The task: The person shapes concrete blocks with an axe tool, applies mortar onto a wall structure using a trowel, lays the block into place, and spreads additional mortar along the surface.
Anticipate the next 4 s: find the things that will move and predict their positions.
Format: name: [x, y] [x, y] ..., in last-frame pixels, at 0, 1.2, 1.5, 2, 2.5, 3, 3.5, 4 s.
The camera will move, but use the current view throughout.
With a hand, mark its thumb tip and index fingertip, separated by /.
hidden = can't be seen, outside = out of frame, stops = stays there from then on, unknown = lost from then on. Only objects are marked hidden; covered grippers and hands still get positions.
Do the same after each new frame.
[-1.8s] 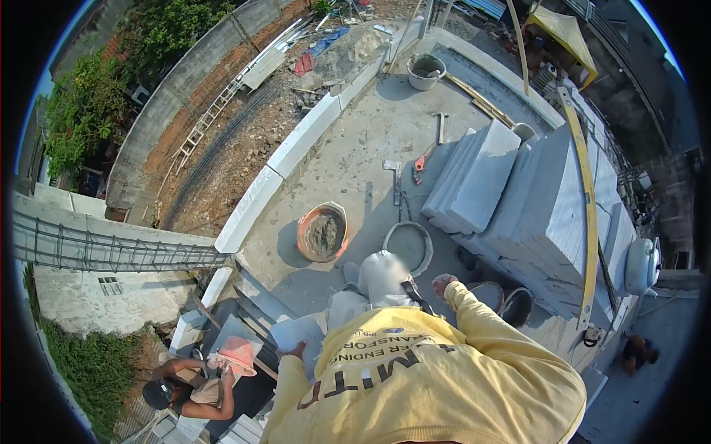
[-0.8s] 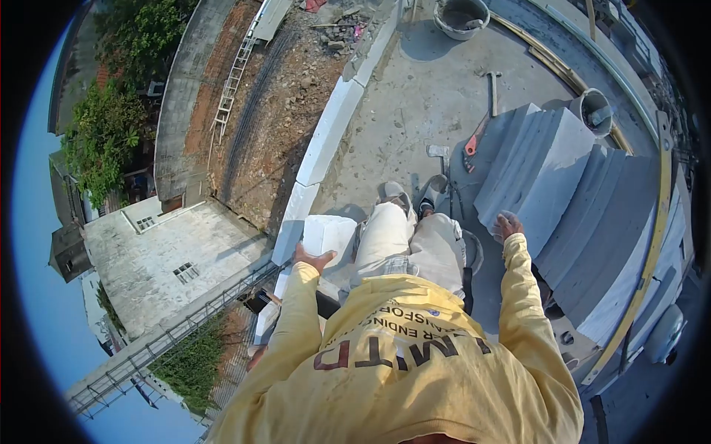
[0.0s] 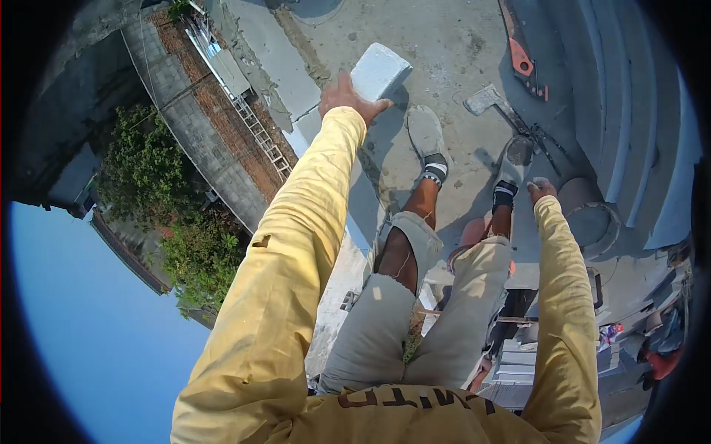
small white concrete block: [378, 73] [431, 40] [458, 26] [441, 17] stops
metal hand axe: [509, 114] [506, 116] [519, 93] [509, 109] [510, 102] [485, 52] [483, 41] [583, 35]
left hand: [386, 107]/[345, 80] [445, 41]/[447, 4] [444, 30]/outside [428, 39]/outside [416, 42]/[405, 3] [418, 36]/[408, 2] stops
right hand: [528, 182]/[534, 180] [518, 129]/[526, 118] [529, 118]/[538, 106] [503, 134]/[499, 129] [495, 124]/[494, 118] [471, 99]/[487, 87] [475, 87]/[486, 77] [521, 49]/[547, 43]

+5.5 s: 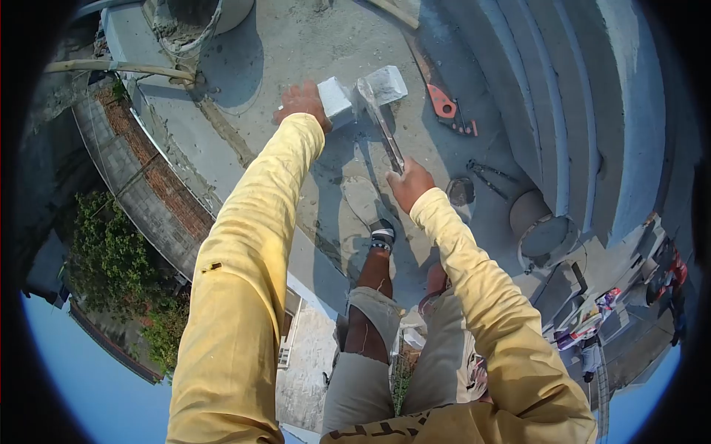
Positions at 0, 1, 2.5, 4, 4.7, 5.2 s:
small white concrete block: [331, 103] [324, 128] [316, 133] [324, 131] [313, 111] [310, 111]
metal hand axe: [381, 124] [409, 82] [505, 149] [379, 118] [380, 115] [376, 128]
left hand: [326, 123]/[312, 89] [315, 157]/[294, 124] [317, 163]/[296, 129] [315, 158]/[297, 124] [295, 121]/[280, 91] [293, 121]/[281, 91]
right hand: [389, 175]/[403, 167] [383, 146]/[396, 144] [344, 134]/[350, 141] [374, 166]/[387, 172] [368, 179]/[378, 184] [367, 178]/[375, 190]

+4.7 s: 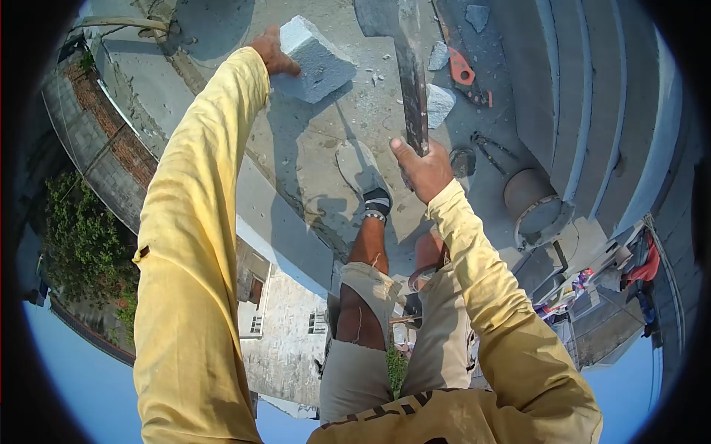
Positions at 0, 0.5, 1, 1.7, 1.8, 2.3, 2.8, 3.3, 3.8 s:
small white concrete block: [314, 61] [311, 61] [312, 66] [303, 133] [300, 161] [180, 319] [196, 388] [124, 388] hidden
metal hand axe: [411, 72] [398, 87] [398, 85] [458, 96] [466, 97] [454, 73] stops
left hand: [293, 71]/[275, 36] [290, 72]/[276, 37] [295, 80]/[274, 44] [304, 147]/[280, 151] [279, 185]/[283, 180] [172, 361]/[193, 320] [208, 415]/[208, 388] [120, 428]/[166, 384] unknown
right hand: [393, 145]/[400, 152] [382, 144]/[388, 158] [389, 155]/[396, 156] [484, 134]/[483, 133] [513, 143]/[509, 139] [513, 284]/[518, 260] unknown

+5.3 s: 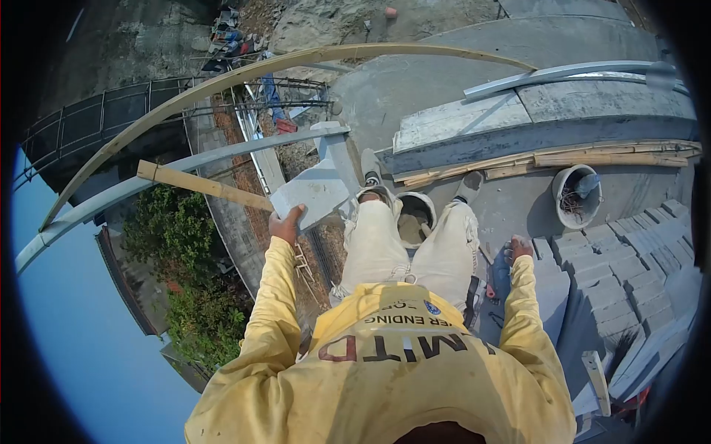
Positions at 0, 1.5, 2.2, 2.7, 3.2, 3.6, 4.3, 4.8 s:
small white concrete block: [310, 196] [303, 112] [370, 108] [463, 176] [484, 201] [489, 206] [448, 254] [472, 238]
left hand: [300, 209]/[289, 206] [297, 113]/[285, 118] [359, 114]/[350, 93] [453, 186]/[456, 160] [484, 216]/[476, 193] [486, 222]/[483, 197] [446, 272]/[441, 252] [468, 249]/[468, 230]
right hand: [513, 238]/[511, 238] [406, 212]/[406, 212] [418, 215]/[417, 214] [471, 225]/[467, 221] [548, 295]/[555, 308] [543, 294]/[550, 307] [543, 292]/[547, 305] [494, 314]/[498, 312]

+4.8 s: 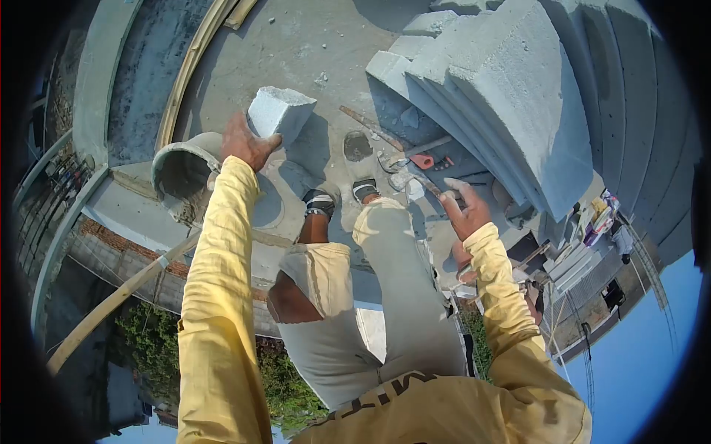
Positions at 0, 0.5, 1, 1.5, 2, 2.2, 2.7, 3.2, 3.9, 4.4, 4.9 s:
small white concrete block: [279, 115] [268, 77] stops
metal hand axe: [422, 176] [424, 184] [398, 155] [336, 97] [309, 61] [309, 65] [345, 69] [333, 46] [333, 39] [326, 51] [329, 69]
left hand: [274, 137]/[243, 113] [243, 67]/[235, 56] [176, 195]/[155, 191] [162, 251]/[148, 252] [165, 248]/[151, 248] [195, 238]/[180, 238] [195, 235]/[184, 236] [197, 230]/[185, 232] [197, 224]/[187, 227] stops
right hand: [444, 199]/[450, 186] [438, 204]/[450, 189] [430, 205]/[438, 194] [369, 149]/[373, 127] [321, 97]/[333, 86] [325, 107]/[336, 96] [313, 134]/[325, 123] [324, 120]/[330, 114] [329, 96]/[339, 103] [336, 97]/[348, 96] [341, 116]/[351, 115]

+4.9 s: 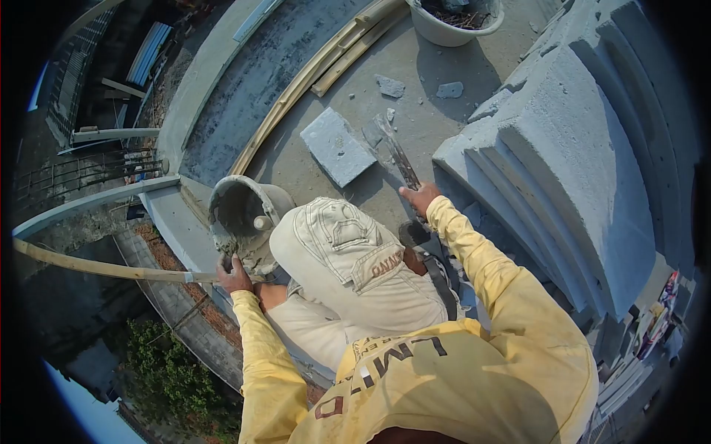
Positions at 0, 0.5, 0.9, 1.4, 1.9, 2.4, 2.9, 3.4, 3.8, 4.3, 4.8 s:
small white concrete block: [338, 148] [338, 148] [338, 148] [338, 148] [329, 152] [323, 181] [333, 167] [336, 167] [335, 168] [341, 164] [333, 173]
metal hand axe: [397, 150] [397, 156] [390, 161] [389, 140] [413, 180] [415, 179] [349, 159] [287, 121] [354, 162] [286, 166] [341, 150]
left hand: [234, 256]/[224, 254] [234, 254]/[225, 253] [233, 255]/[223, 254] [288, 202]/[286, 192] [358, 180]/[312, 164] [314, 205]/[325, 201] [326, 184]/[317, 184] [334, 192]/[320, 187] stops
right hand: [400, 194]/[411, 197] [400, 193]/[414, 199] [396, 186]/[409, 191] [374, 183]/[382, 191] [404, 222]/[422, 226] [412, 219]/[427, 226] [359, 205]/[369, 198] [308, 182]/[325, 181] [367, 200]/[384, 198] [243, 180]/[269, 179] [358, 199]/[371, 198]

